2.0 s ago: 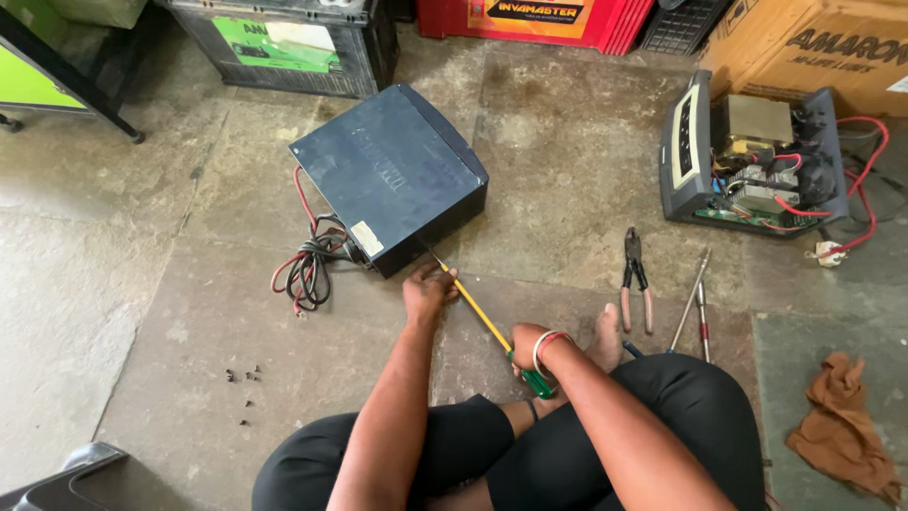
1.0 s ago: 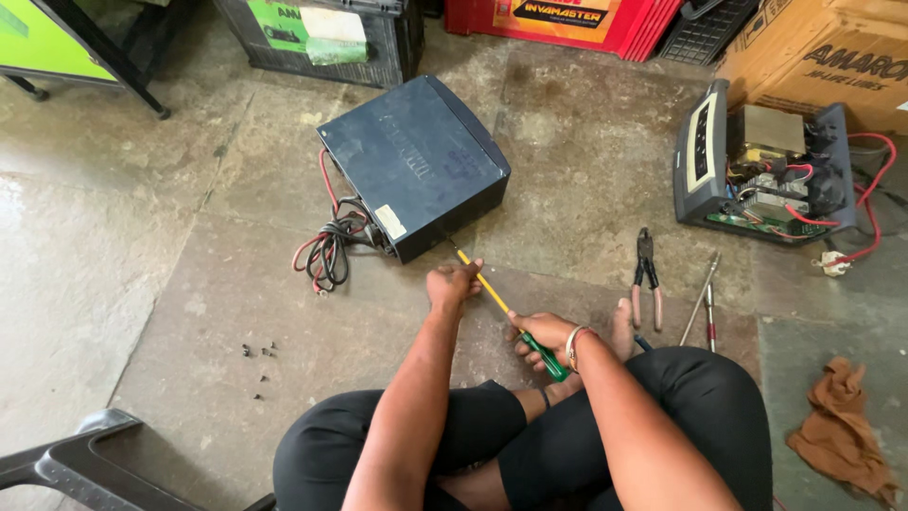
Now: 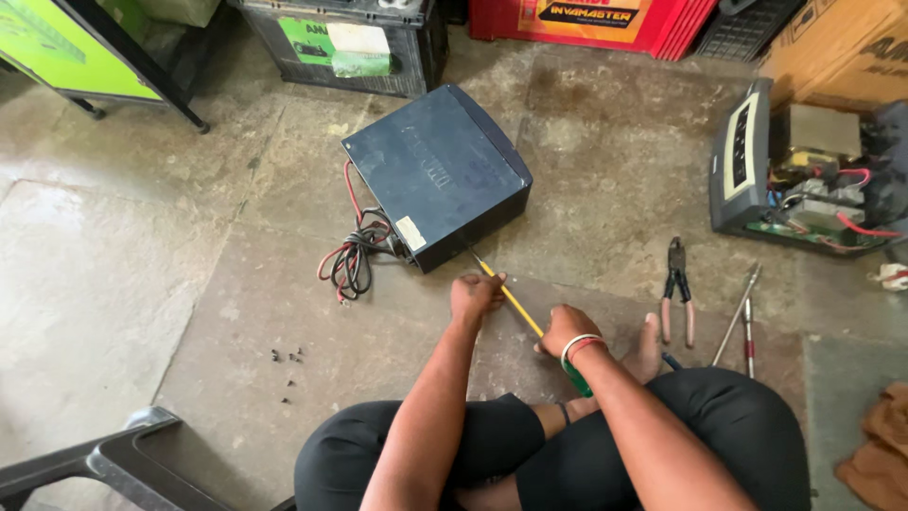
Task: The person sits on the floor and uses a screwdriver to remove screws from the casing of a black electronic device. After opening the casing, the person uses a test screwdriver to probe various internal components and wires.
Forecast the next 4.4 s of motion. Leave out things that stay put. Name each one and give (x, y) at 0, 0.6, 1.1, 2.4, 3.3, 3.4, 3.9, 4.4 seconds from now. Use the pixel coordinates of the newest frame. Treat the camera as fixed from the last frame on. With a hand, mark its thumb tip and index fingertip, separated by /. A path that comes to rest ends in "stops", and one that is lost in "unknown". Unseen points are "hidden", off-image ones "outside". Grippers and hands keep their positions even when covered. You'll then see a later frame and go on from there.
yellow screwdriver with green handle: (529, 321) (522, 325) (521, 322) (506, 346) (605, 287) (595, 294) (575, 294) (567, 291)
left hand: (502, 276)/(500, 287) (499, 277)/(495, 277) (494, 270)/(489, 275) (382, 289)/(388, 293) (315, 359)/(306, 374) (389, 356)/(380, 370) (540, 258)/(539, 250) (535, 251)/(527, 239)
right hand: (541, 340)/(550, 334) (521, 344)/(537, 333) (526, 334)/(535, 318) (522, 360)/(506, 345) (602, 295)/(601, 298) (589, 299)/(590, 303) (571, 295)/(569, 302) (565, 294)/(561, 298)

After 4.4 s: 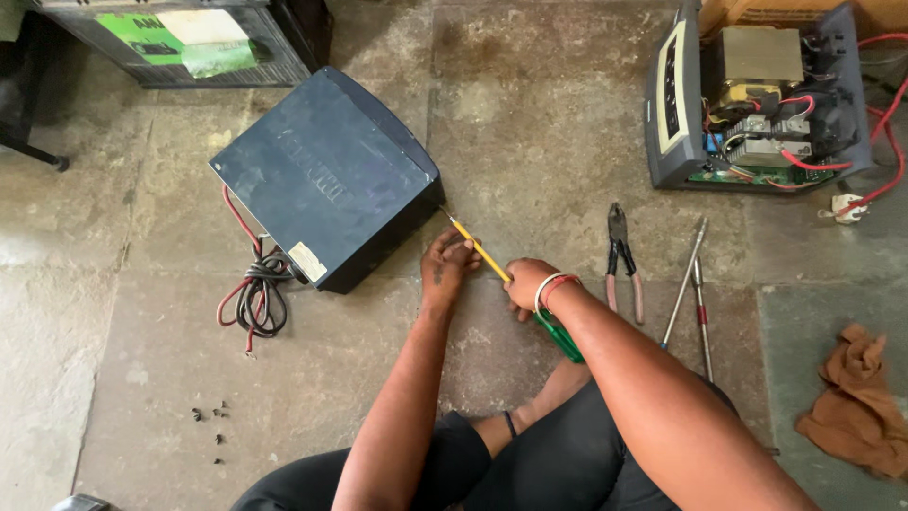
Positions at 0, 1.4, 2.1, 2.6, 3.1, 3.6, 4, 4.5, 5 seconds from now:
yellow screwdriver with green handle: (509, 281) (517, 289) (512, 287) (511, 288) (507, 287) (502, 286) (498, 294) (523, 294) (541, 286)
small black screw: hidden hidden hidden hidden (443, 220) (441, 222) (411, 250) hidden hidden
left hand: (468, 244)/(461, 230) (474, 246)/(484, 239) (473, 246)/(482, 242) (472, 246)/(479, 243) (472, 243)/(480, 241) (433, 219)/(437, 215) (409, 240)/(418, 246) (189, 453)/(182, 463) (167, 420)/(167, 416)
right hand: (506, 286)/(505, 288) (539, 321)/(540, 309) (513, 295)/(516, 302) (502, 298)/(519, 298) (495, 302)/(511, 296) (494, 303)/(507, 286) (504, 318)/(513, 299) (524, 312)/(534, 305) (539, 303)/(551, 295)

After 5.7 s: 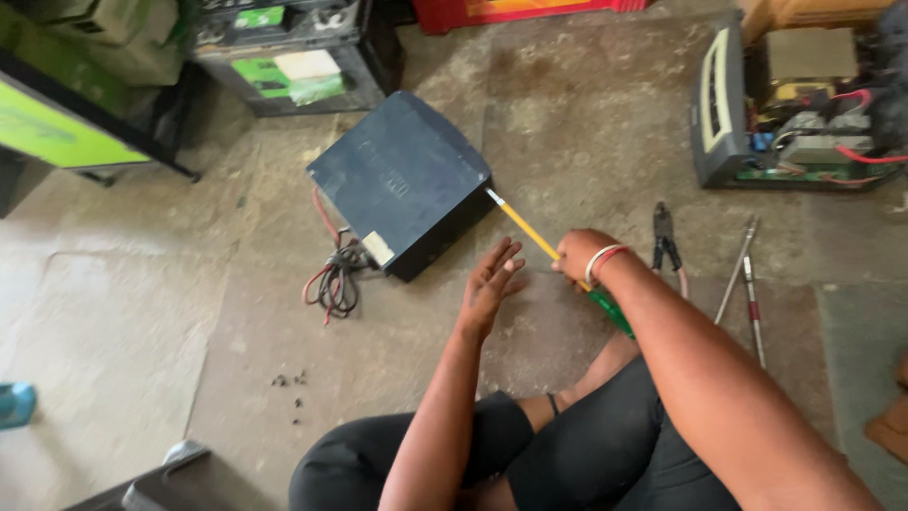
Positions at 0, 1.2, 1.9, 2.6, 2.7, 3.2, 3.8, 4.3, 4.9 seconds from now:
yellow screwdriver with green handle: (560, 263) (532, 274) (556, 261) (551, 269) (546, 269) (551, 266) (550, 270) stops
small black screw: hidden hidden hidden hidden hidden hidden (491, 193) (491, 193) (472, 234)
left hand: (510, 264)/(507, 239) (514, 251)/(522, 241) (536, 230)/(540, 239) (531, 243)/(543, 239) (523, 244)/(540, 236) (526, 239)/(543, 232) (537, 244)/(541, 227) (497, 217)/(506, 207) (465, 228)/(473, 229)
right hand: (553, 263)/(563, 272) (528, 285)/(539, 272) (557, 255)/(557, 282) (563, 270)/(561, 278) (562, 275)/(561, 280) (552, 273)/(556, 269) (556, 276)/(574, 281) (551, 288)/(575, 279) (568, 296)/(576, 279)

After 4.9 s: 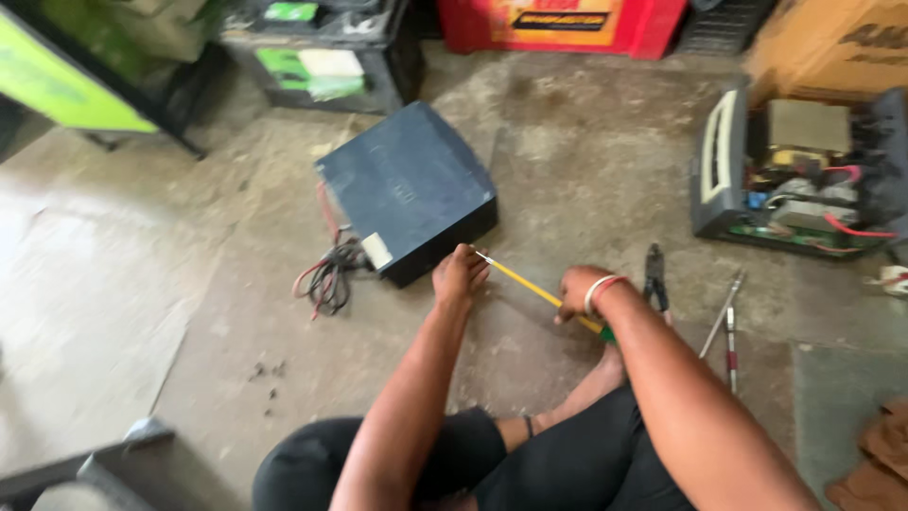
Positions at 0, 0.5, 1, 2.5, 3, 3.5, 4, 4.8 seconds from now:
yellow screwdriver with green handle: (550, 298) (558, 307) (569, 305) (589, 301) (582, 314) (482, 308) stops
bunch of small black screws: (267, 382) (267, 382) (278, 383) hidden (249, 389) stops
left hand: (468, 245)/(476, 247) (262, 375)/(253, 378) (261, 365)/(240, 354) (261, 355)/(241, 351) (403, 254)/(396, 260) (409, 256)/(387, 258) (399, 258)/(385, 258) (401, 246)/(365, 241)
right hand: (558, 323)/(568, 308) (564, 317)/(583, 316) (571, 315)/(587, 308) (586, 304)/(605, 307) (568, 296)/(595, 274) (485, 183)/(501, 171) (505, 218)/(512, 192) (482, 171)/(498, 176)

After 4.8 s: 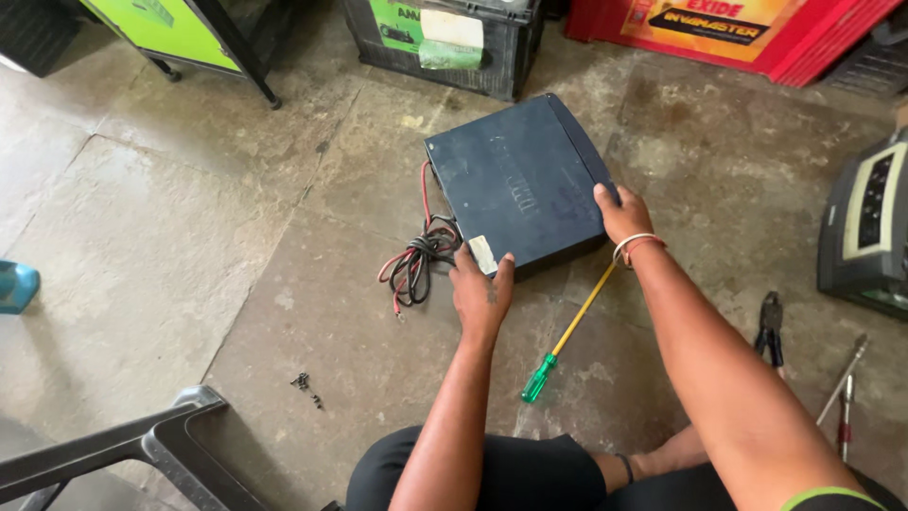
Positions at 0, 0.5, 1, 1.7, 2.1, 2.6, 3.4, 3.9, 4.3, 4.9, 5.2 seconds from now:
yellow screwdriver with green handle: (575, 324) (575, 324) (591, 376) (689, 339) stops
dark metal inverter cover: (516, 186) (556, 232) (552, 236) (559, 234) (560, 245) (557, 243) (559, 239) (563, 231) (573, 232) (591, 214) (514, 180)
black inverter body with cables: (522, 194) (561, 241) (555, 245) (561, 243) (559, 254) (554, 251) (557, 248) (564, 246) (566, 248) (574, 260) (565, 269)
left hand: (508, 260)/(463, 244) (510, 287)/(473, 280) (509, 306)/(476, 297) (494, 274)/(483, 294) (477, 284)/(486, 296) (477, 288)/(476, 294) (502, 213)/(473, 208) (507, 192)/(494, 189) (538, 238)/(527, 204) (554, 218)/(548, 192) (432, 192)/(429, 152)
right hand: (597, 185)/(607, 192) (641, 278)/(639, 277) (582, 371)/(585, 362) (658, 295)/(650, 289) (636, 306)/(655, 292) (638, 310)/(652, 294) (640, 300)/(662, 288) (638, 296)/(662, 293) (648, 297)/(663, 291) stops

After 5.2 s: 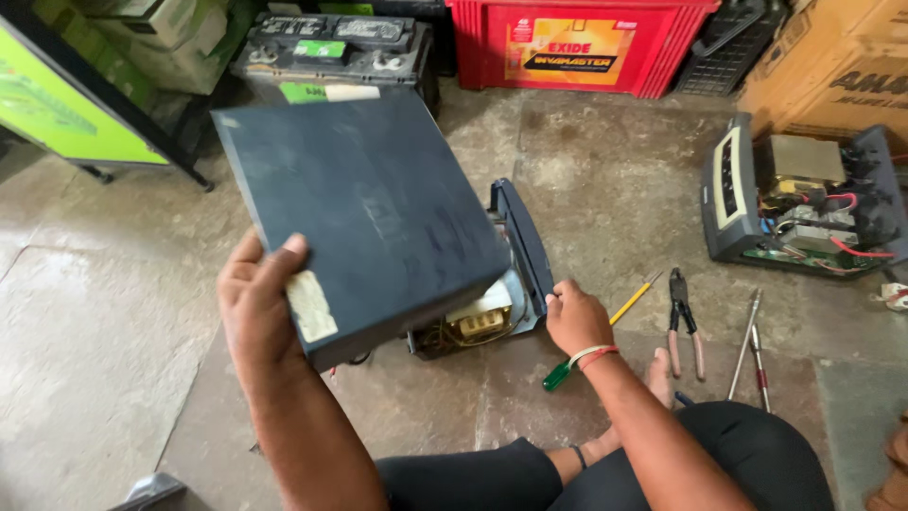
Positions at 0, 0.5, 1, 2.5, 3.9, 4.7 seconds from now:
dark metal inverter cover: (366, 220) (209, 249) (203, 254) (236, 279) stops
black inverter body with cables: (480, 291) (467, 274) stops
left hand: (298, 243)/(295, 211) (220, 276)/(221, 262) (236, 278)/(222, 273) (399, 335)/(397, 329) (416, 336)/(400, 344) (424, 350)/(408, 359)
right hand: (550, 296)/(557, 294) (548, 298)/(556, 291) (542, 298)/(551, 292) (533, 313)/(553, 294) (523, 319)/(551, 303) (534, 303)/(551, 289)

